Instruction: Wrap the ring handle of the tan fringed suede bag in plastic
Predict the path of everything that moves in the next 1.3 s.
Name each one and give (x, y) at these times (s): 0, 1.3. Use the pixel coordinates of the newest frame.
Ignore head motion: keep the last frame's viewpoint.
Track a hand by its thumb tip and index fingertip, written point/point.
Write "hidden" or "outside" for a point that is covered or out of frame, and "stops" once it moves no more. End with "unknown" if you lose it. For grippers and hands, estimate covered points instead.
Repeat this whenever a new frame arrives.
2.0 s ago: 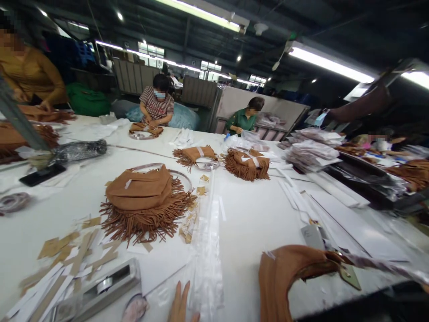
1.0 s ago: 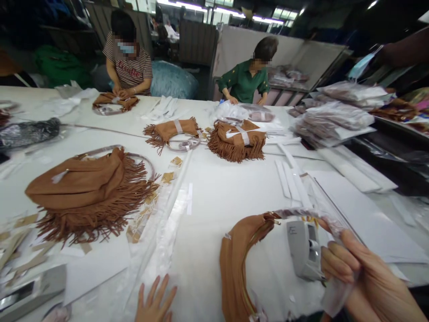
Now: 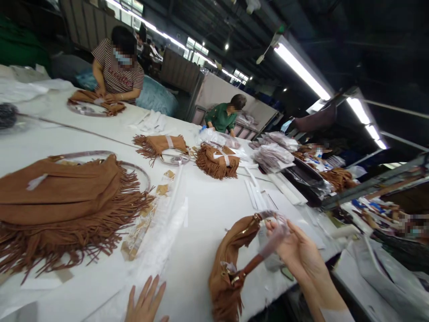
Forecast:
tan fringed suede bag with ring handle: (228, 268) (239, 247)
clear plastic handle sleeve: (278, 228) (222, 196)
left hand: (165, 304)/(170, 276) (219, 214)/(217, 208)
right hand: (284, 218)/(278, 218) (236, 196)/(224, 196)

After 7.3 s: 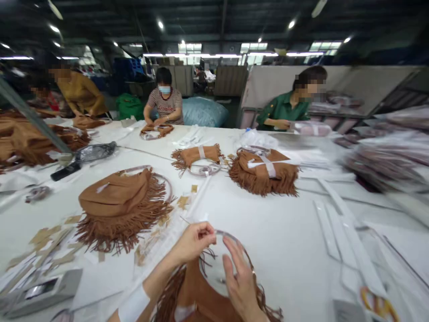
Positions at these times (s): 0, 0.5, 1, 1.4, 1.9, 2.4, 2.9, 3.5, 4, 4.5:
tan fringed suede bag with ring handle: (198, 295) (208, 319) (228, 321) (226, 316) (227, 311) (231, 318) (233, 316) (231, 315) (229, 315) outside
small tan tag in clear pouch: hidden hidden hidden (290, 310) hidden hidden hidden (256, 276) (254, 274) (248, 272)
left hand: (217, 237)/(213, 239) (269, 301)/(262, 308) (259, 287)/(257, 286) (259, 275)/(257, 285) (250, 257)/(247, 263) (262, 266)/(255, 271) (265, 280)/(260, 283) (252, 267)/(251, 260) (253, 269)/(249, 258) (257, 268)/(254, 265)
right hand: (224, 264)/(222, 246) outside (279, 293)/(273, 297) (257, 277)/(253, 281) (257, 268)/(252, 268) (260, 274)/(257, 277) (263, 272)/(262, 281) (269, 285)/(262, 271) (260, 273)/(263, 275) (256, 265)/(255, 264)

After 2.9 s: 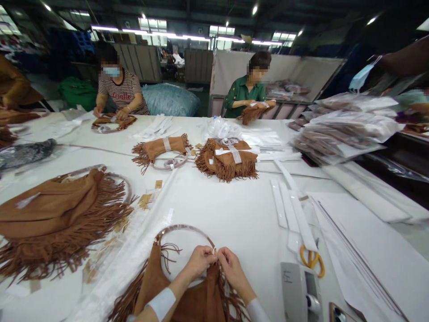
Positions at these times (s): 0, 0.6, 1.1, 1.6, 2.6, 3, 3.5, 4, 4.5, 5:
tan fringed suede bag with ring handle: (188, 300) (187, 299) (187, 299) (184, 319) outside outside outside outside (174, 311) (178, 304)
small tan tag in clear pouch: hidden (213, 254) (213, 252) (206, 252) (209, 250) (209, 255) (206, 253) (213, 268) (222, 289) (209, 258)
left hand: (219, 257)/(216, 261) (208, 249)/(209, 242) (210, 250)/(208, 240) (214, 248)/(213, 245) (210, 250)/(208, 247) stops
right hand: (217, 251)/(217, 258) (222, 261)/(219, 249) (218, 251)/(222, 251) (215, 245)/(215, 243) (203, 254)/(207, 244) (205, 257)/(207, 248) (209, 256)/(210, 245) (221, 255)/(221, 252) (215, 232)/(213, 232) (188, 224)/(192, 221)

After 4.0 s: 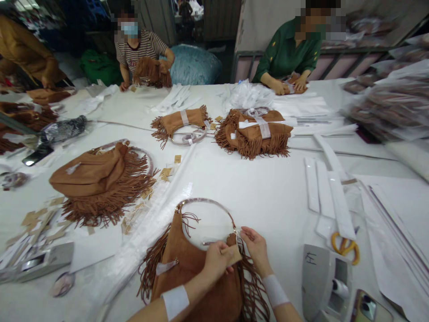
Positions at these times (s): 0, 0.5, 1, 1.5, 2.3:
tan fringed suede bag with ring handle: (194, 279) (195, 269) (198, 264) (199, 265) (220, 263)
clear plastic handle sleeve: (209, 201) (211, 202) (199, 196) (206, 200) (214, 194)
small tan tag in clear pouch: (236, 249) (246, 271) (233, 241) stops
right hand: (241, 232)/(241, 229) (236, 210)/(233, 210) (208, 200)/(212, 197) (229, 211)/(231, 213) (238, 199)/(240, 201)

